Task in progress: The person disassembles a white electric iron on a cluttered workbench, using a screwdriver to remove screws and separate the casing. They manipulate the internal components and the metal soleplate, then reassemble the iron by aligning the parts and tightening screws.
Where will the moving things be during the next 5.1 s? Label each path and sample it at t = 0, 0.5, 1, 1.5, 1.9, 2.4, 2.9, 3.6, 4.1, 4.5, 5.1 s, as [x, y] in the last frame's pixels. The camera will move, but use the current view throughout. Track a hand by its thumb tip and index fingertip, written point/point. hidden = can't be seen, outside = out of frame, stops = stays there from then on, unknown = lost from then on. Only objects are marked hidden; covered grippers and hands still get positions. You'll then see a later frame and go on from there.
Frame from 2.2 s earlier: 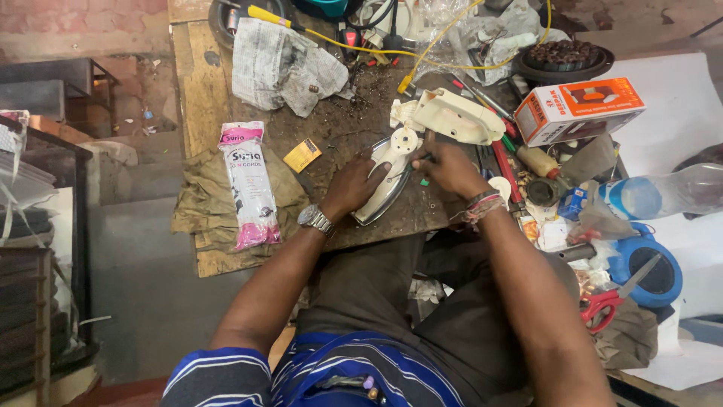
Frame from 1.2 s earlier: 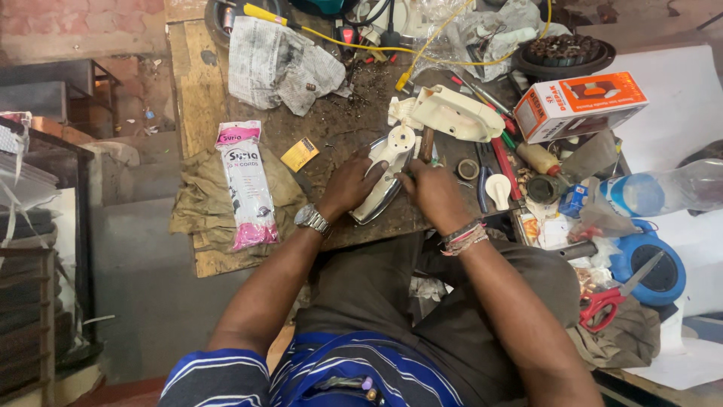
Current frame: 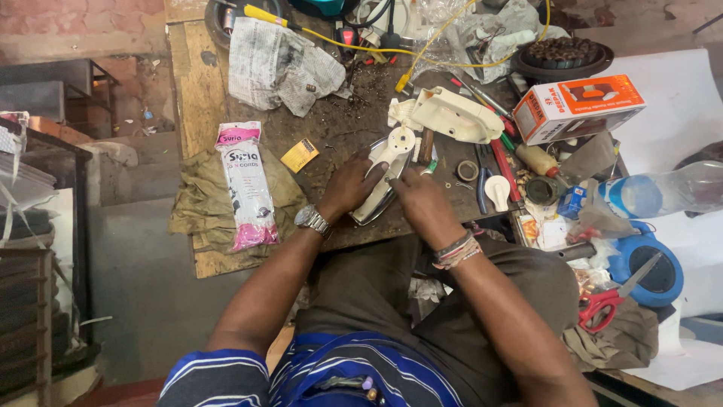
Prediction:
white electric iron with metal soleplate: [382, 175] [382, 175] [382, 176] [382, 177] [382, 176] [381, 175] [380, 174] [380, 177] [380, 176] [387, 160] [404, 155]
small green-handled screwdriver: hidden hidden hidden hidden hidden [418, 170] [409, 184] [423, 198] [423, 195] hidden hidden
left hand: [385, 167]/[374, 172] [384, 168]/[374, 175] [384, 167]/[373, 174] [384, 168]/[376, 167] [384, 169]/[371, 178] [384, 167]/[377, 167] [382, 168]/[373, 172] [384, 166]/[372, 173] [391, 182]/[378, 155] [370, 174]/[376, 161] [359, 164]/[379, 169]
right hand: [406, 194]/[394, 181] [403, 193]/[396, 185] [414, 188]/[406, 178] [403, 192]/[395, 188] [407, 175]/[398, 171] [413, 173]/[411, 166] [406, 188]/[403, 179] [417, 196]/[415, 189] [418, 193]/[418, 185] [462, 179]/[452, 185] [405, 207]/[430, 160]

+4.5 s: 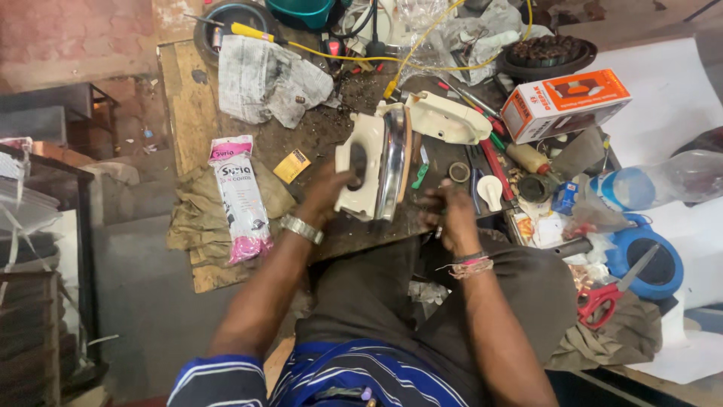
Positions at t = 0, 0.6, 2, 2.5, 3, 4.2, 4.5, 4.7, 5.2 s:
white electric iron with metal soleplate: [374, 164] [390, 158] [392, 153] [406, 169] [377, 180] [351, 187] stops
small green-handled screwdriver: hidden hidden [410, 193] [449, 190] hidden [434, 168] [433, 153] stops
left hand: [358, 178]/[364, 165] [347, 170]/[367, 173] [367, 169]/[389, 168] [384, 174]/[394, 172] [334, 186]/[351, 170] [359, 186]/[403, 197] [357, 183]/[410, 186] [355, 189]/[401, 187] [396, 202]/[399, 199]
right hand: [449, 178]/[441, 184] [393, 208]/[413, 161] [383, 219]/[408, 164] [416, 195]/[436, 161] [409, 198]/[397, 193] [434, 179]/[437, 156] [407, 208]/[404, 191] [398, 217]/[401, 203] [412, 203]/[407, 197]

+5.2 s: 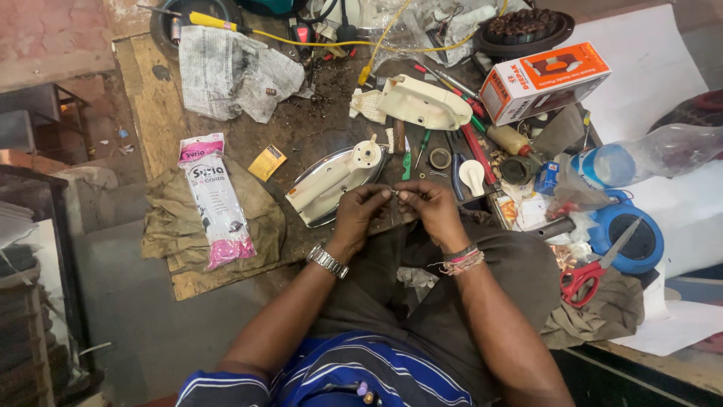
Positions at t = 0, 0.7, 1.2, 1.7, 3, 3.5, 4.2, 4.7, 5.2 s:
small metal screw: [394, 193] [435, 170] [465, 152] [449, 156] [368, 204] hidden hidden hidden hidden
left hand: [387, 194]/[390, 190] [382, 191]/[385, 187] [415, 200]/[413, 190] [372, 212]/[370, 206] [329, 184]/[317, 167] [343, 183]/[335, 170] stops
right hand: [404, 194]/[398, 187] [417, 180]/[419, 171] [473, 158]/[473, 151] [458, 163]/[458, 154] [369, 203]/[368, 205] [363, 198]/[365, 201] [369, 219]/[361, 200] [368, 218]/[358, 196] [368, 219]/[356, 196]

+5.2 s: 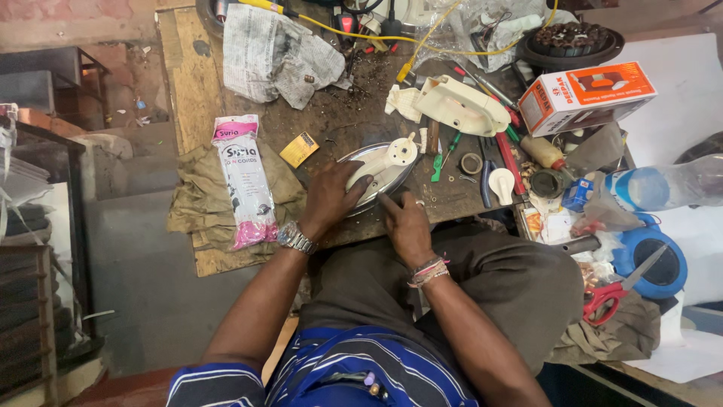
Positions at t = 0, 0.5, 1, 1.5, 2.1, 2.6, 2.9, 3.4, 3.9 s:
small green-handled screwdriver: [454, 144] [454, 144] [454, 144] [454, 144] [468, 129] [409, 178] [404, 177] stops
left hand: [370, 179]/[362, 164] [369, 180]/[361, 164] [385, 216]/[386, 192] [381, 197]/[383, 189] [370, 161]/[366, 156] stops
right hand: [388, 216]/[379, 192] [390, 212]/[382, 192] [405, 207]/[404, 202] [426, 171]/[427, 167] [455, 141]/[472, 118] [405, 185]/[409, 168] [400, 184]/[403, 167] [396, 185]/[396, 162] [398, 183]/[399, 162]

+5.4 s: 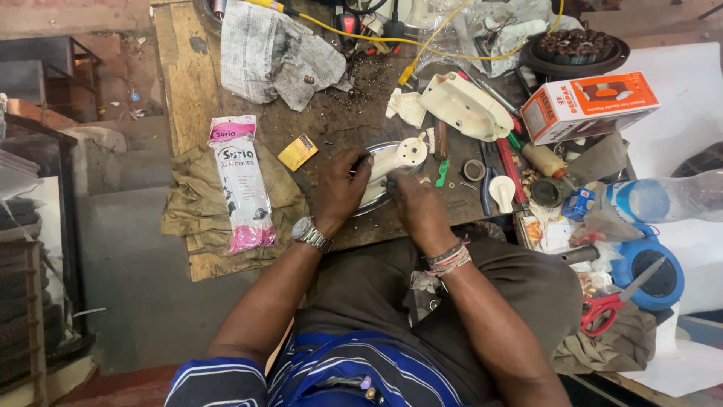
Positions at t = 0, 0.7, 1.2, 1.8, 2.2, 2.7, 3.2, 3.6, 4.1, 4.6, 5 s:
small green-handled screwdriver: [393, 179] [395, 182] [390, 182] [391, 180] [392, 180] [387, 182] [387, 184] [388, 183] [398, 181] [424, 191] [446, 192]
left hand: [371, 160]/[368, 155] [370, 158]/[366, 152] [369, 158]/[366, 157] [370, 158]/[366, 154] [369, 158]/[365, 154] [367, 156]/[363, 153] [370, 155]/[365, 151] [369, 156]/[367, 154] [368, 156]/[364, 150] [397, 191]/[395, 183] [383, 186]/[374, 141]
right hand: [393, 191]/[389, 177] [390, 188]/[393, 176] [383, 190]/[387, 181] [386, 187]/[388, 175] [384, 186]/[389, 174] [378, 189]/[389, 179] [374, 188]/[389, 183] [381, 189]/[386, 177] [396, 189]/[399, 175] [406, 195]/[405, 175] [426, 196]/[431, 184]

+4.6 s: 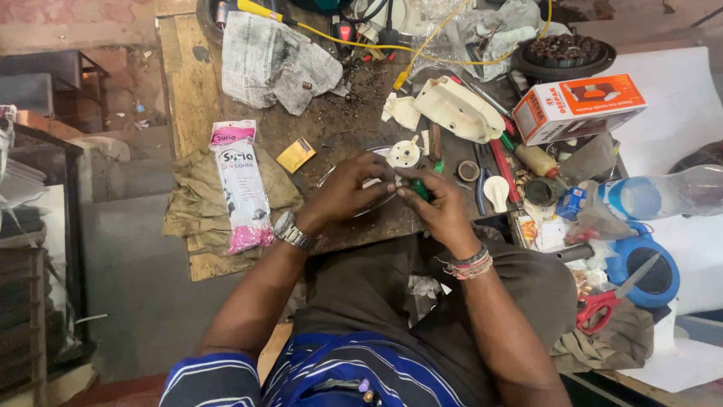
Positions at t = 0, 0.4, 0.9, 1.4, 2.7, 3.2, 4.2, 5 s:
white electric iron with metal soleplate: [371, 179] [376, 179] [376, 177] [383, 166] stops
small green-handled screwdriver: [417, 188] [439, 190] [429, 198] [425, 197] [409, 190] [401, 189] [393, 192] hidden
left hand: [391, 189]/[390, 181] [378, 185]/[369, 142] [366, 190]/[361, 167] [376, 195]/[380, 175] [376, 192]/[376, 169] [375, 191]/[376, 169] [375, 192]/[375, 168] [371, 187]/[372, 164]
right hand: [400, 193]/[399, 173] [420, 195]/[425, 183] [412, 205]/[413, 198] [411, 200]/[412, 189] [400, 189]/[400, 184] [395, 189]/[396, 183] [393, 196]/[392, 184] [391, 213]/[382, 184]

